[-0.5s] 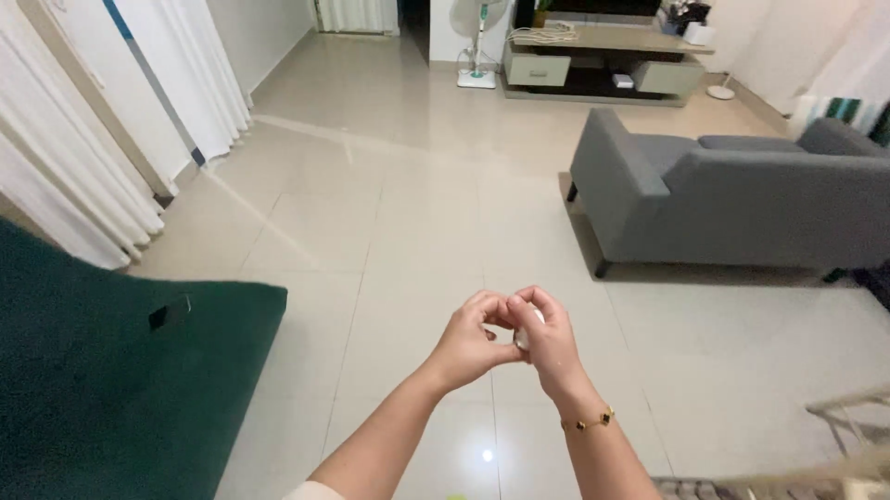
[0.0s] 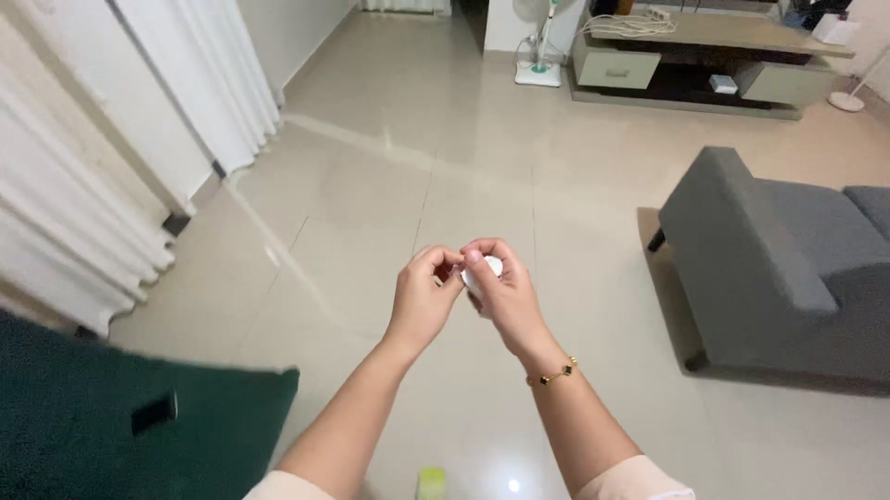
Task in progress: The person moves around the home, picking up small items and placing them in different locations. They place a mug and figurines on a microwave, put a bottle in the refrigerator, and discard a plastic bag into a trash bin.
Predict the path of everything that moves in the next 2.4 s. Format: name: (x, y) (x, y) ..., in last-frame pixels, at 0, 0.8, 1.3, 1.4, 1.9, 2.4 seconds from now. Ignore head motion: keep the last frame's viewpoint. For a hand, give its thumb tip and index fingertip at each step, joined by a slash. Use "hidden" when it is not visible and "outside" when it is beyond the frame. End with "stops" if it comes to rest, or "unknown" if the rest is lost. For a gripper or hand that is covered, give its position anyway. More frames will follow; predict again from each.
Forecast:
small crumpled white wrapper: (483, 272) (427, 174) (504, 104) (501, 92) (458, 47) (506, 23)
left hand: (467, 262)/(462, 263) (406, 167)/(409, 173) (469, 88)/(466, 111) (481, 78)/(481, 63) (445, 35)/(444, 45) (503, 5)/(500, 6)
right hand: (472, 251)/(465, 257) (425, 145)/(423, 171) (513, 80)/(503, 98) (511, 68)/(501, 87) (456, 29)/(451, 47) (513, 3)/(506, 14)

